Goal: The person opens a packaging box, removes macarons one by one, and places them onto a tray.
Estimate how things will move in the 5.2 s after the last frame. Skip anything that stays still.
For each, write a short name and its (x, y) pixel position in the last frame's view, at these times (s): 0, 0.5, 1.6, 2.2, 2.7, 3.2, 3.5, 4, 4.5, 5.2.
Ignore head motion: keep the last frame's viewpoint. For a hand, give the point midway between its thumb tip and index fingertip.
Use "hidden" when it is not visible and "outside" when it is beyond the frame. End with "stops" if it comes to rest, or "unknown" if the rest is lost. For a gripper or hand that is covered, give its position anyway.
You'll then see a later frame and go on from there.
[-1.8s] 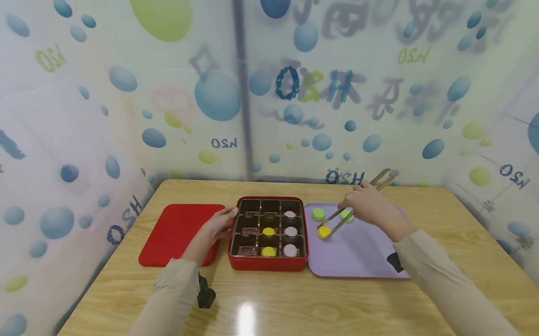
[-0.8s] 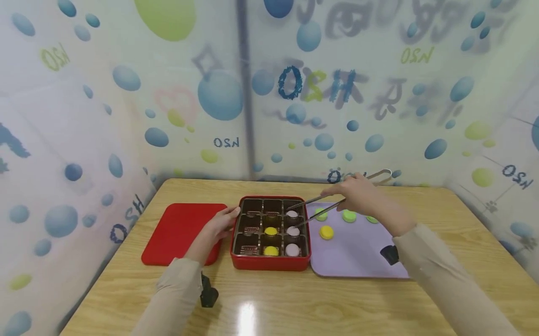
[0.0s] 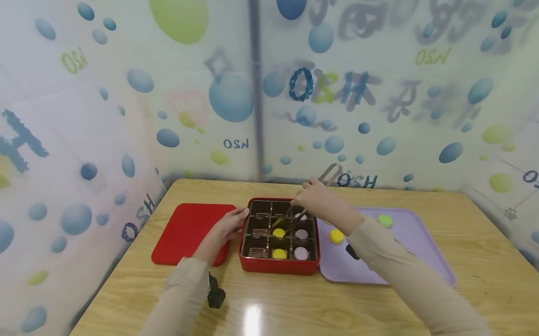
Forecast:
metal tongs: (310, 198) (311, 200) (382, 202) (419, 222) (418, 219) (361, 210) (331, 212) (306, 213) (315, 211) (330, 208)
yellow macaron: (279, 233) (279, 231) (328, 221) (362, 235) (366, 238) stops
yellow macaron: (280, 254) (280, 254) (280, 254) (280, 254) (280, 254) (280, 254) (280, 254) (280, 254) (278, 248) (286, 239)
right hand: (294, 207) (294, 211) (359, 212) (395, 230) (393, 225) (346, 218) (315, 221) (291, 223) (300, 221) (316, 216)

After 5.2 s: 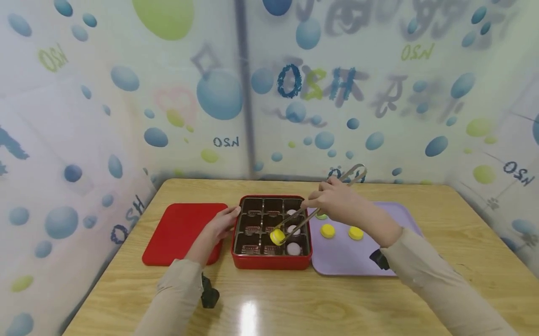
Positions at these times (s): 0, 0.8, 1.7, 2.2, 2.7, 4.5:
metal tongs: (320, 203) (302, 211) (344, 200) (391, 206) hidden hidden
yellow macaron: (277, 236) (271, 248) (295, 225) (336, 221) hidden (383, 232)
right hand: (306, 212) (287, 219) (328, 211) (371, 215) unknown

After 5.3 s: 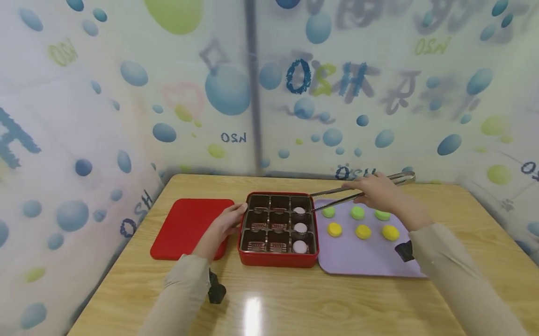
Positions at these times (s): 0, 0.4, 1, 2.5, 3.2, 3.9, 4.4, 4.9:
metal tongs: (363, 189) (342, 182) (324, 180) (375, 194) (379, 224) (366, 196) (333, 192) (327, 196)
pale pink macaron: (299, 211) (299, 211) (298, 210) (327, 215) (340, 254) stops
right hand: (344, 196) (327, 189) (309, 190) (357, 205) (365, 236) (347, 204) (316, 201) (311, 206)

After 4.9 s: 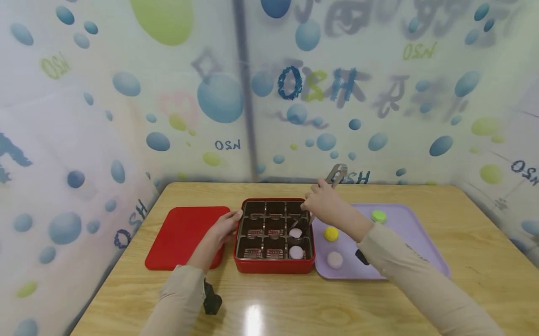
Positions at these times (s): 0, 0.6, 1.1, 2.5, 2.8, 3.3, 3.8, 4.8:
metal tongs: (320, 200) (341, 197) (374, 201) (418, 230) (409, 223) (368, 210) (331, 211) (341, 203)
pale pink macaron: (296, 232) (300, 226) (328, 227) (379, 262) (379, 267) stops
pale pink macaron: (296, 252) (296, 252) (296, 252) (296, 252) (296, 252) (296, 252) (296, 252) (302, 238)
right hand: (305, 211) (326, 207) (356, 210) (397, 242) (387, 234) (351, 221) (319, 222) (326, 213)

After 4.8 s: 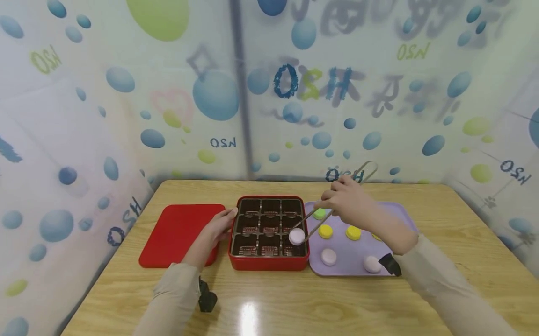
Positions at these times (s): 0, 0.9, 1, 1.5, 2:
metal tongs: (335, 201) (422, 213) (430, 216) (441, 226) (447, 216)
pale pink macaron: (296, 236) (373, 241) (381, 244) (392, 256) (391, 257)
right hand: (321, 211) (400, 224) (408, 227) (422, 238) (421, 223)

